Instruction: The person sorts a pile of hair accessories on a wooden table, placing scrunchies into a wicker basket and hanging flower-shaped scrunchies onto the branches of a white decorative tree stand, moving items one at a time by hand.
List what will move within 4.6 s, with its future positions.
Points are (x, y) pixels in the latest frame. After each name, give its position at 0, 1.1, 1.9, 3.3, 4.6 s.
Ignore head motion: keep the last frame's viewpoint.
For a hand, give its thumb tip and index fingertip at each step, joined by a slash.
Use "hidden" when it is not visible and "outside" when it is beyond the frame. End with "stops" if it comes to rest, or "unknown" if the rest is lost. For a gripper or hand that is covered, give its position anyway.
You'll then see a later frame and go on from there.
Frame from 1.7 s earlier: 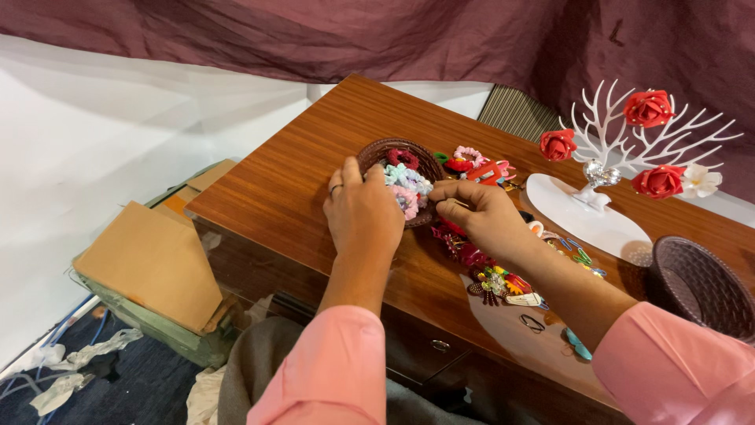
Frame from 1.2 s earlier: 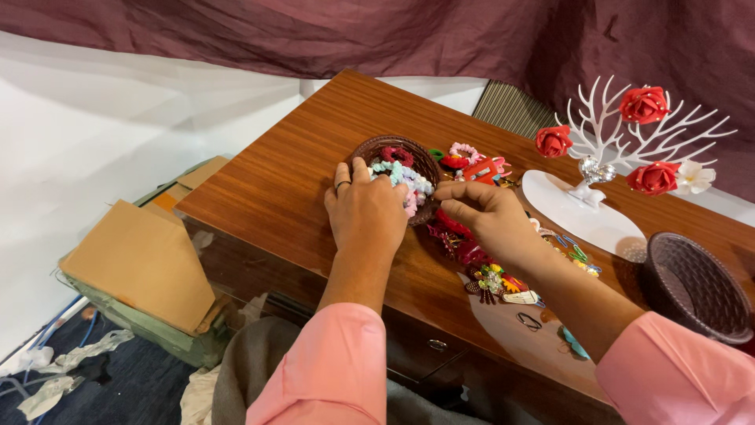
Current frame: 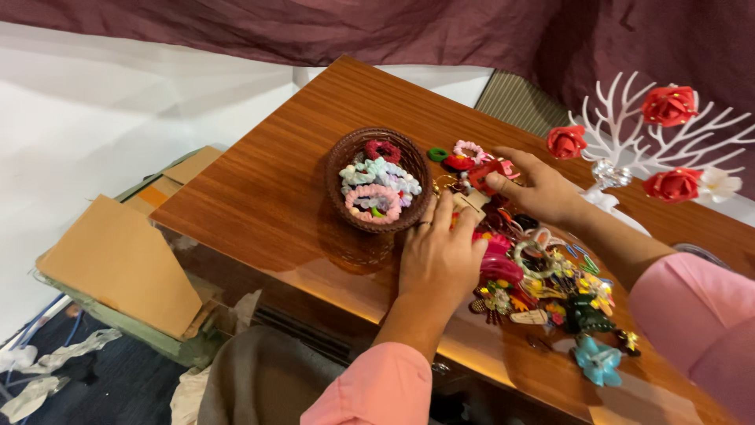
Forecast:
pink scrunchie with pearl: (470, 151) (458, 155) (500, 160) hidden hidden
green hair tie: (438, 155) (443, 161) (520, 128) (466, 185) hidden
left hand: (487, 242)/(472, 213) (477, 207)/(451, 197) (500, 175)/(472, 174) (459, 191)/(440, 195) (396, 169)/(397, 164)
right hand: (489, 180)/(494, 153) (450, 180)/(444, 174) (533, 117)/(525, 130) (473, 179)/(473, 182) (419, 157)/(416, 154)

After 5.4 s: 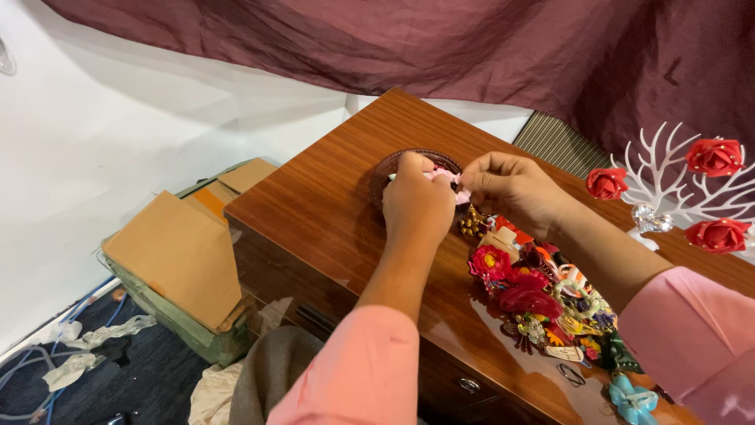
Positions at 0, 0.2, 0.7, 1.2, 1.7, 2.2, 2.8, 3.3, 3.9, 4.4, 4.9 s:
pink scrunchie with pearl: (446, 183) (455, 166) (436, 159) (432, 165) (431, 167) (420, 169) stops
left hand: (441, 168)/(430, 164) (442, 151)/(427, 148) (423, 156)/(408, 144) (418, 160)/(412, 157) (415, 175)/(414, 171) (478, 195)/(478, 192) (484, 264)/(479, 252) (492, 264)/(478, 256) (492, 260)/(477, 261) (493, 256)/(479, 256) (492, 251)/(477, 249)
right hand: (467, 178)/(467, 177) (471, 162)/(473, 165) (438, 149)/(446, 154) (441, 155)/(439, 162) (470, 173)/(464, 176) (543, 191)/(533, 193) (623, 309)/(612, 298) (646, 289)/(632, 281) (624, 279)/(611, 283) (546, 228)/(547, 211) (531, 199)/(528, 208)

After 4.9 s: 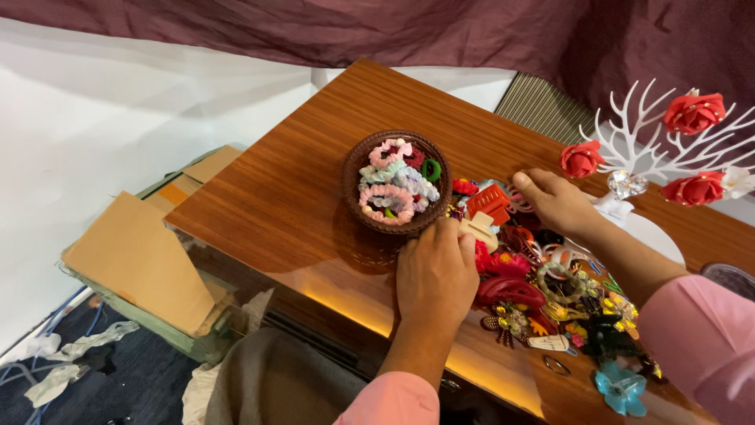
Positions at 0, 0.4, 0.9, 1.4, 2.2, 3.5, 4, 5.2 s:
red flower clip with yellow center: (465, 187) (465, 187) (465, 187) (465, 187) (489, 166) (597, 264) (628, 266) (688, 287)
left hand: (471, 238)/(456, 236) (467, 229)/(442, 204) (467, 231)/(446, 209) (468, 223)/(450, 209) (464, 222)/(451, 219) (600, 259)/(591, 256) (628, 257)/(625, 256) (619, 272)/(597, 262)
right hand: (514, 174)/(513, 182) (501, 174)/(496, 184) (489, 152)/(487, 160) (485, 168)/(480, 179) (499, 165)/(492, 158) (626, 279)/(601, 275) (659, 294)/(639, 290) (690, 298)/(683, 303)

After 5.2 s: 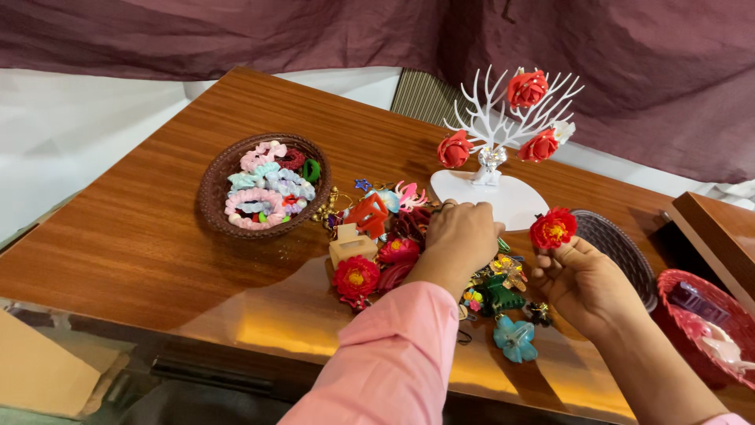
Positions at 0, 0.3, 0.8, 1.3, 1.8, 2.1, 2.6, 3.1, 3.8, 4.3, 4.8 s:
red flower clip with yellow center: (553, 229) (554, 197) (485, 171) (477, 170) (471, 162) stops
left hand: (502, 229)/(485, 224) (500, 256)/(481, 243) (498, 266)/(480, 247) (494, 264)/(480, 248) (493, 263)/(482, 248) (493, 265)/(481, 249) (495, 267)/(481, 250) (499, 255)/(473, 237) (483, 247)/(479, 234) (429, 240)/(430, 228) (433, 271)/(427, 256)
right hand: (558, 238)/(554, 244) (543, 212)/(540, 210) (467, 175)/(462, 178) (460, 176)/(454, 178) (456, 169)/(448, 172) (455, 169)/(446, 171) (458, 170)/(443, 172) (488, 197)/(478, 195) (523, 212)/(509, 208) (543, 276)/(537, 266) (531, 284)/(526, 275)

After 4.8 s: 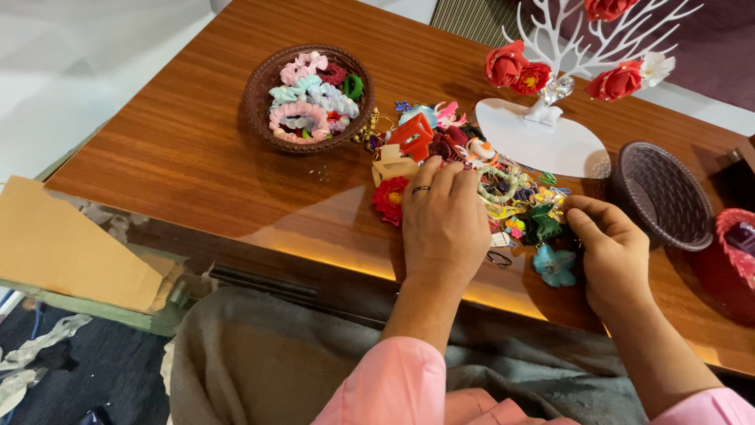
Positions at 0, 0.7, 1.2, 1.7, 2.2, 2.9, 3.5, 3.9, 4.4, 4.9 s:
dark green claw clip: (544, 223) (544, 223) (537, 226) (540, 231) (585, 218) (574, 228) (576, 209) (578, 208) (587, 218) (581, 209)
left hand: (475, 192)/(470, 177) (467, 192)/(465, 177) (467, 192)/(466, 177) (477, 191)/(471, 171) (553, 219)/(547, 198) (573, 236)/(571, 198) (587, 230)/(564, 181) (593, 239)/(567, 189) (602, 246)/(575, 211) (589, 233)/(574, 205)
right hand: (573, 213)/(568, 204) (577, 224)/(576, 209) (542, 237)/(555, 223) (540, 240)/(551, 218) (605, 226)/(617, 208) (581, 249)/(577, 211) (599, 233)/(590, 207) (598, 224)/(584, 208) (598, 223)/(587, 206) (599, 224)/(589, 200)

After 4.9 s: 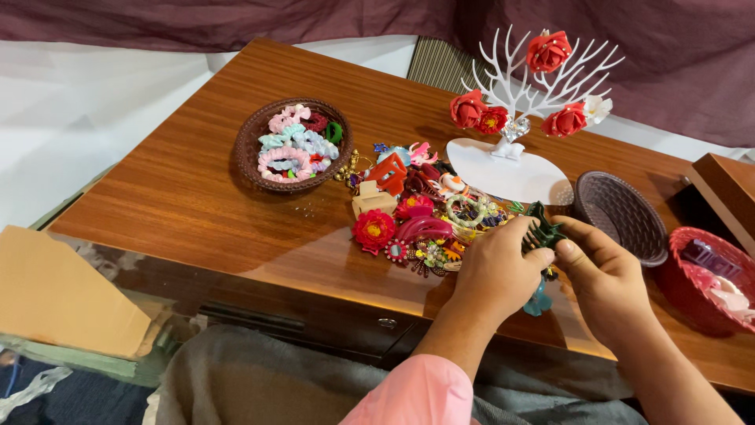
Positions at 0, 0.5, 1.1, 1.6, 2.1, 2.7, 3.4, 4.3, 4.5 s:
dark green claw clip: (543, 230) (544, 234) (574, 233) (577, 237) (596, 239) (674, 242) outside outside outside
left hand: (552, 252)/(537, 228) (544, 253)/(537, 206) (572, 239)/(566, 219) (576, 245)/(562, 228) (586, 259)/(578, 228) (570, 257)/(561, 240) (575, 263)/(564, 252) (563, 260)/(557, 250) (538, 238)/(540, 229)
right hand: (562, 244)/(553, 224) (574, 247)/(557, 231) (601, 248)/(585, 234) (605, 252)/(591, 237) (625, 252)/(612, 239) (708, 249)/(692, 237) outside/(753, 299) (741, 295)/(750, 306) (741, 265)/(751, 275)

